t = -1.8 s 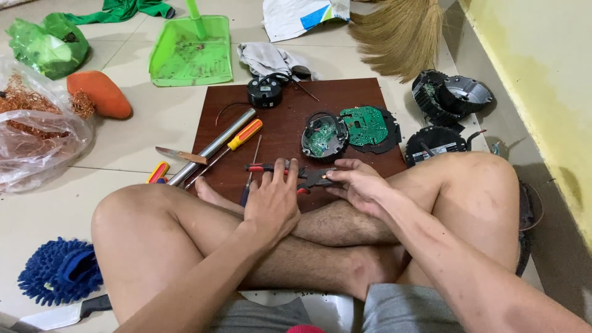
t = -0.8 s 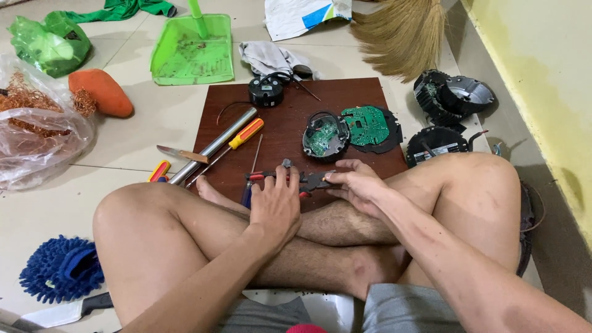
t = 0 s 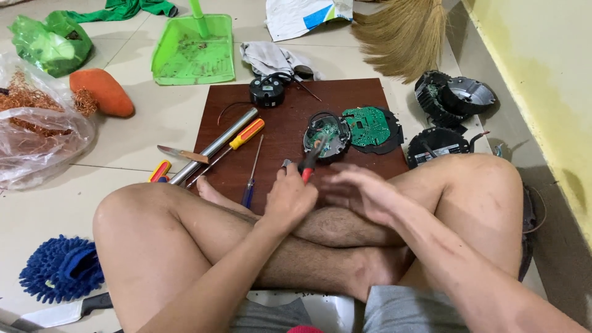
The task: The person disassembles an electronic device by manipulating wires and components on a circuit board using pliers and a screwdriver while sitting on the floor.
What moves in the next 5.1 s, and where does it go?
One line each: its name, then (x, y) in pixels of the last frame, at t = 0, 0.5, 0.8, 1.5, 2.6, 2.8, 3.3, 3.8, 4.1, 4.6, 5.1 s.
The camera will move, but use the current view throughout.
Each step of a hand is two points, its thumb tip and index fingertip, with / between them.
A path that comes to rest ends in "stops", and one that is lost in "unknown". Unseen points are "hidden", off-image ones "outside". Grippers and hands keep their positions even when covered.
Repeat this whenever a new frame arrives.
red and black pliers: (308, 169) (314, 168) (308, 180) (308, 181) (306, 183) (306, 185) (306, 185) (306, 186) (307, 189) (309, 192) (316, 171)
small copper wire coil: (317, 144) (325, 137) (339, 171) (340, 174) (338, 173) (337, 174) (339, 174) (337, 177) (338, 181) (335, 177) (324, 134)
left hand: (309, 183)/(299, 176) (311, 187)/(310, 172) (309, 204)/(307, 182) (306, 195)/(304, 165) (314, 193)/(302, 178) (314, 193)/(301, 185) (312, 198)/(302, 181) (309, 201)/(301, 175) (317, 201)/(301, 186) (313, 199)/(301, 192) (331, 184)/(329, 180)
right hand: (328, 176)/(327, 167) (357, 131)/(342, 152) (357, 140)/(348, 159) (337, 168)/(342, 177) (336, 168)/(342, 178) (337, 168)/(342, 177) (338, 167)/(340, 176) (337, 173)/(343, 180) (334, 175)/(342, 185) (335, 168)/(339, 181) (331, 185)/(328, 177)

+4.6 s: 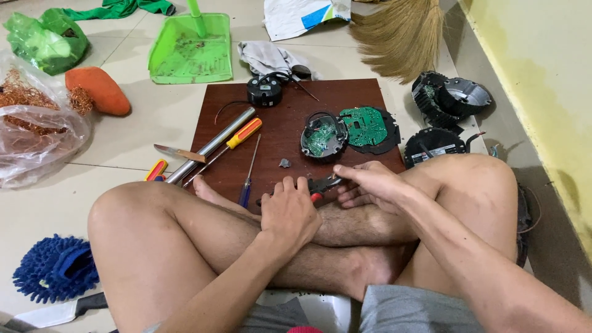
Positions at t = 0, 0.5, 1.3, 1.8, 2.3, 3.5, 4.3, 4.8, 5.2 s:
red and black pliers: (309, 191) (316, 169) (333, 206) (333, 207) (309, 181) (320, 162) (311, 179) (309, 185) (313, 167)
small copper wire coil: (335, 176) (323, 132) (344, 167) (344, 170) (311, 140) (327, 133) (338, 169) (333, 172) (313, 136)
left hand: (313, 197)/(300, 191) (331, 183)/(329, 179) (342, 202)/(346, 212) (343, 204)/(347, 215) (321, 176)/(323, 187) (320, 175)/(311, 167) (309, 194)/(307, 179) (308, 197)/(305, 184) (320, 177)/(312, 169)
right hand: (334, 167)/(339, 180) (331, 184)/(328, 176) (346, 166)/(343, 167) (346, 169)/(343, 169) (303, 231)/(324, 180) (338, 169)/(329, 163) (336, 160)/(344, 171) (332, 163)/(338, 173) (302, 217)/(321, 191)

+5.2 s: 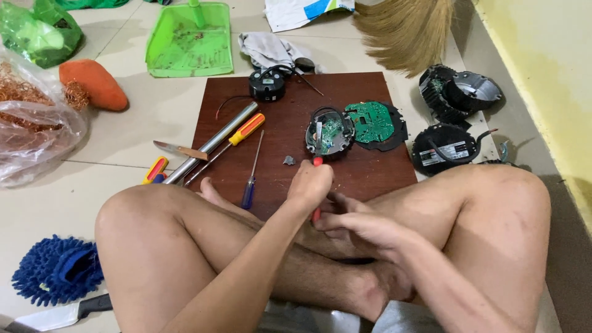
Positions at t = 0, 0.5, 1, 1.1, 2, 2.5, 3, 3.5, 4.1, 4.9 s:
red and black pliers: (317, 168) (314, 167) (326, 166) (324, 165) (321, 173) (301, 175) (247, 183) (240, 197) (241, 199) (318, 178)
small copper wire coil: (317, 135) (314, 135) (325, 136) (323, 135) (336, 148) (354, 170) stops
blue-handled screwdriver: (253, 170) (253, 170) (253, 170) (253, 170) (253, 170) (253, 170) (253, 170) (253, 170) (252, 168) (266, 167)
left hand: (325, 179)/(315, 169) (336, 184)/(321, 176) (333, 182)/(324, 176) (333, 184)/(323, 176) (318, 186)/(311, 175) (292, 194)/(293, 174) (253, 194)/(248, 188) (247, 200)/(239, 199) (248, 184)/(239, 190) (322, 201)/(318, 192)
right hand: (308, 225)/(326, 194) (294, 219)/(304, 206) (304, 214)/(310, 194) (305, 215)/(311, 196) (337, 189)/(333, 180) (355, 163)/(352, 173) (355, 167)/(350, 163) stops

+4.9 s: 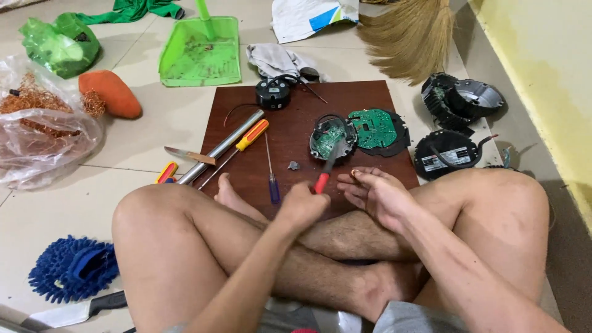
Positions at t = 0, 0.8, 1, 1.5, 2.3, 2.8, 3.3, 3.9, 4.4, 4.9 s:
red and black pliers: (322, 182) (333, 193) (333, 194) (318, 191) (319, 197) (330, 172) (339, 168) (332, 173) (330, 184) (282, 181)
small copper wire coil: (355, 172) (355, 168) (355, 169) (349, 178) (345, 180) (335, 138) (341, 132) (333, 138) (350, 161) (353, 168)
left hand: (325, 204)/(321, 196) (324, 211)/(318, 201) (324, 212)/(316, 201) (320, 200)/(307, 178) (320, 206)/(308, 198) (345, 184)/(335, 175) (348, 187)/(339, 174) (337, 190)/(337, 184) (322, 198)/(318, 186) (293, 190)/(293, 188)
right hand: (356, 172)/(355, 169) (357, 169)/(356, 162) (357, 169)/(357, 164) (350, 173)/(357, 173) (350, 169)/(357, 174) (311, 234)/(320, 204) (305, 217)/(320, 193) (312, 222)/(323, 203) (356, 165)/(352, 166) (354, 171)/(352, 170)

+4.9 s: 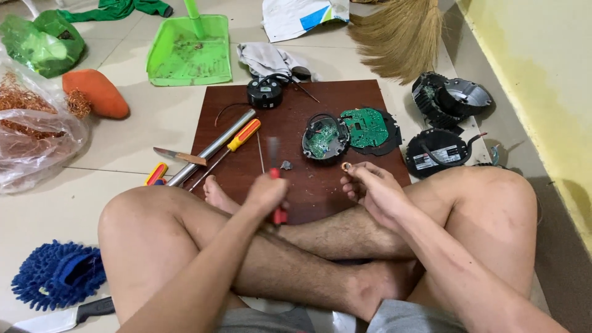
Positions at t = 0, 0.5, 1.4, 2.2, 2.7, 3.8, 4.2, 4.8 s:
red and black pliers: (276, 180) (253, 182) stops
small copper wire coil: (346, 166) (331, 177) (322, 193) (323, 199) (322, 198) (306, 196) (310, 196) (317, 196)
blue-handled screwdriver: (264, 169) (297, 171) stops
left hand: (287, 189)/(286, 188) (298, 180)/(297, 178) (322, 200)/(319, 198) (321, 199)/(321, 203) (321, 199)/(321, 202) (307, 195)/(308, 193) (306, 196)/(306, 191) (316, 201)/(316, 197)
right hand: (347, 169)/(345, 169) (335, 181)/(332, 181) (330, 200)/(326, 196) (324, 204)/(330, 201) (323, 202)/(329, 202) (325, 194)/(327, 200) (323, 155)/(321, 155) (322, 199)/(320, 201)

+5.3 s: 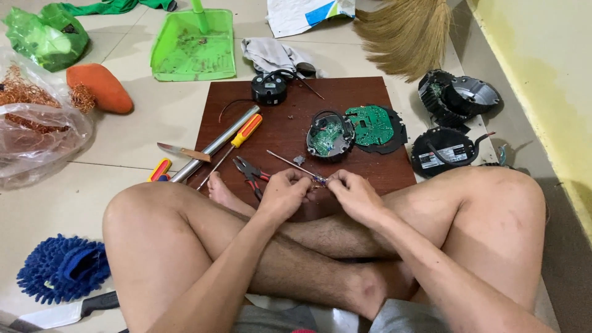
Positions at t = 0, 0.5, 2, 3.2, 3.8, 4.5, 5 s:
small copper wire coil: (318, 185) (317, 182) (310, 192) (318, 216) (320, 205) (314, 207) (318, 202)
left hand: (309, 185)/(313, 182) (307, 188)/(309, 186) (302, 184)/(304, 181) (316, 195)/(320, 198) (316, 195)/(317, 191) (309, 192)/(312, 195) (314, 188)/(316, 186)
right hand: (331, 183)/(327, 188) (336, 183)/(331, 186) (325, 193)/(322, 189) (323, 199)/(326, 207) (326, 183)/(324, 195) (321, 194)/(320, 201) (321, 187)/(321, 199)

